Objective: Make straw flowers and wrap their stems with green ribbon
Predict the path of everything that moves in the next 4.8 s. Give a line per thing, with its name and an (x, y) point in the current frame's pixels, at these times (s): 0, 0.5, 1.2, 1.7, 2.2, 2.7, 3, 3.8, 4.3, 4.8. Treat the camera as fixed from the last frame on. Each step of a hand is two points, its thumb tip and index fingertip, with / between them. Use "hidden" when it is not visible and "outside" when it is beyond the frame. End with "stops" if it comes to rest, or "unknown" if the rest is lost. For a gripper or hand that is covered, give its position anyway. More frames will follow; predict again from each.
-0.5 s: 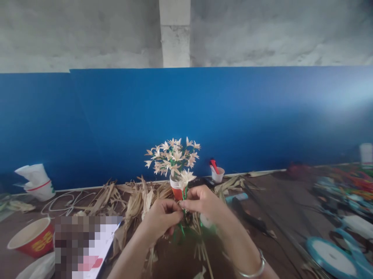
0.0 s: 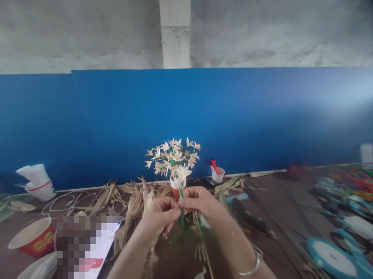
straw flower sprig with green stem: (182, 184) (181, 184) (183, 186) (184, 185) (183, 185) (179, 194) (179, 197) (180, 205) stops
green ribbon: (181, 223) (181, 226) (185, 220) (184, 224) (188, 223) (189, 235) (187, 237) stops
left hand: (183, 209)/(177, 214) (183, 207)/(178, 216) (187, 214)/(180, 219) (185, 209)/(180, 217) (184, 211)/(181, 215) (186, 216)/(180, 223) (184, 220)/(177, 228) (182, 230)/(177, 234) (183, 228)/(177, 233) (181, 227)/(175, 233)
right hand: (179, 203)/(185, 206) (177, 201)/(184, 205) (180, 208)/(185, 211) (179, 202)/(187, 206) (183, 204)/(184, 208) (179, 211)/(187, 213) (177, 216)/(185, 218) (178, 223)/(182, 226) (177, 222)/(183, 225) (176, 219)/(183, 224)

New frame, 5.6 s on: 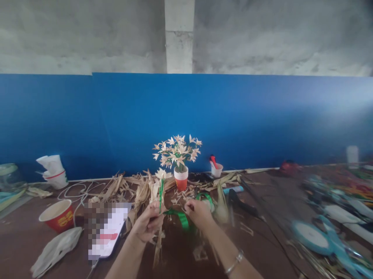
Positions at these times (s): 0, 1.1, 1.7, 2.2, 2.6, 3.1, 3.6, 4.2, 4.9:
straw flower sprig with green stem: (161, 188) (170, 189) (168, 191) (173, 189) (178, 189) stops
green ribbon: (181, 218) (180, 219) (183, 220) (182, 216) (187, 218) (188, 220) stops
left hand: (160, 210)/(156, 214) (172, 204)/(169, 211) (173, 207)/(169, 213) (174, 208)/(169, 213) (177, 211)/(171, 213) (180, 211)/(175, 214) (176, 218)/(177, 218) (177, 218)/(175, 220) (178, 210)/(173, 219)
right hand: (187, 208)/(184, 211) (172, 201)/(177, 203) (169, 204)/(171, 205) (170, 203)/(174, 205) (173, 207)/(180, 211) (174, 210)/(182, 212) (173, 212)/(180, 216) (176, 214)/(179, 216) (174, 210)/(180, 212)

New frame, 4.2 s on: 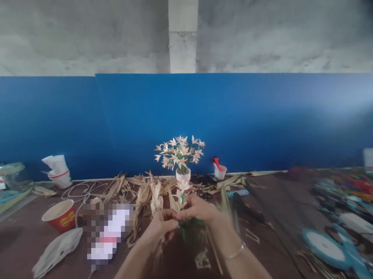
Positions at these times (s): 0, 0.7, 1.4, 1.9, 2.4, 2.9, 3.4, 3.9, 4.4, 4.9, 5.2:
straw flower sprig with green stem: (182, 195) (181, 193) (181, 192) (181, 191) (186, 188) (194, 185) (192, 188) (194, 188) (191, 184) (188, 182) (192, 182)
green ribbon: (192, 229) (191, 226) (191, 226) (191, 228) (200, 239) (202, 220) (195, 221) (196, 221) (190, 219) stops
left hand: (179, 222)/(177, 223) (180, 213)/(175, 222) (180, 215)/(174, 220) (180, 215)/(173, 220) (184, 212)/(181, 216) (193, 211)/(188, 209) (183, 216)/(191, 217) (191, 214)/(188, 217) (184, 203)/(183, 209) (188, 202)/(185, 202) (190, 203)/(186, 207)
right hand: (178, 217)/(181, 219) (175, 212)/(182, 215) (175, 212)/(180, 213) (175, 212)/(179, 212) (185, 207)/(186, 209) (192, 204)/(192, 205) (192, 209)/(193, 209) (192, 209)/(193, 210) (186, 199)/(192, 203) (191, 199)/(185, 205) (191, 201)/(186, 206)

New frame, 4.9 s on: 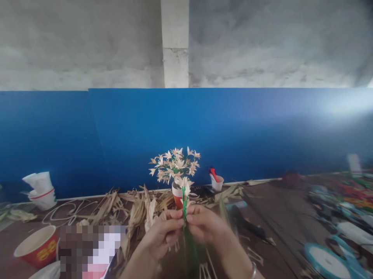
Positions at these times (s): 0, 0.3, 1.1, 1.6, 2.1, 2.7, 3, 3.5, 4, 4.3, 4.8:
green ribbon: (189, 242) (189, 241) (189, 240) (191, 243) (193, 246) (191, 245) (193, 245) (194, 256) (193, 248) (192, 242) (190, 237)
left hand: (185, 222)/(181, 221) (187, 223)/(183, 227) (187, 226)/(183, 229) (188, 224)/(183, 231) (186, 223)/(180, 227) (188, 220)/(181, 228) (190, 220)/(181, 229) (186, 222)/(181, 226) (188, 221)/(183, 225) (187, 219)/(181, 228) (186, 219)/(181, 227)
right hand: (188, 217)/(182, 224) (188, 219)/(183, 224) (187, 214)/(188, 222) (185, 216)/(187, 220) (185, 216)/(183, 219) (182, 215)/(188, 221) (180, 216)/(187, 220) (190, 213)/(185, 224) (186, 212)/(189, 220) (183, 212)/(189, 220) (182, 213)/(189, 219)

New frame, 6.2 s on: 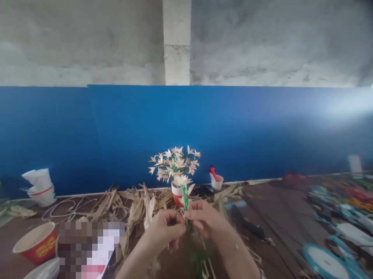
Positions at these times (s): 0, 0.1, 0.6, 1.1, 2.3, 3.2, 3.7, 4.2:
left hand: (190, 225)/(182, 230) (189, 225)/(182, 229) (187, 221)/(181, 227) (188, 216)/(182, 227) (189, 231)/(187, 230) (191, 236)/(188, 231) (190, 237)/(191, 241) (192, 234)/(187, 233)
right hand: (185, 214)/(191, 221) (185, 214)/(193, 222) (182, 212)/(189, 217) (184, 209)/(188, 215) (191, 223)/(186, 227) (193, 225)/(188, 229) stops

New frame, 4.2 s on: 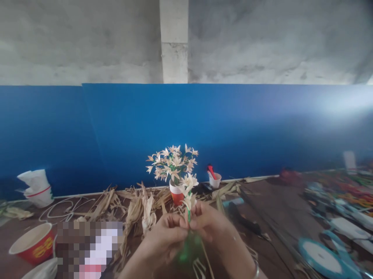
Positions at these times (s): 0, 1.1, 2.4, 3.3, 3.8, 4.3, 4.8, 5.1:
straw flower sprig with green stem: (189, 195) (184, 192) (184, 192) (181, 192) (184, 191) (188, 190) (182, 191) (184, 191)
green ribbon: (189, 250) (188, 233) (182, 247) (178, 249) (178, 247) (178, 247) (178, 253) (179, 255)
left hand: (189, 231)/(185, 230) (186, 221)/(182, 228) (188, 227)/(183, 230) (187, 218)/(180, 228) (184, 221)/(179, 224) (187, 223)/(182, 226) (186, 222)/(182, 230) (188, 221)/(182, 231)
right hand: (192, 224)/(186, 227) (182, 217)/(188, 217) (188, 220)/(184, 222) (178, 213)/(188, 215) (178, 215)/(185, 217) (186, 214)/(186, 219) (180, 214)/(188, 216) (180, 214)/(187, 216)

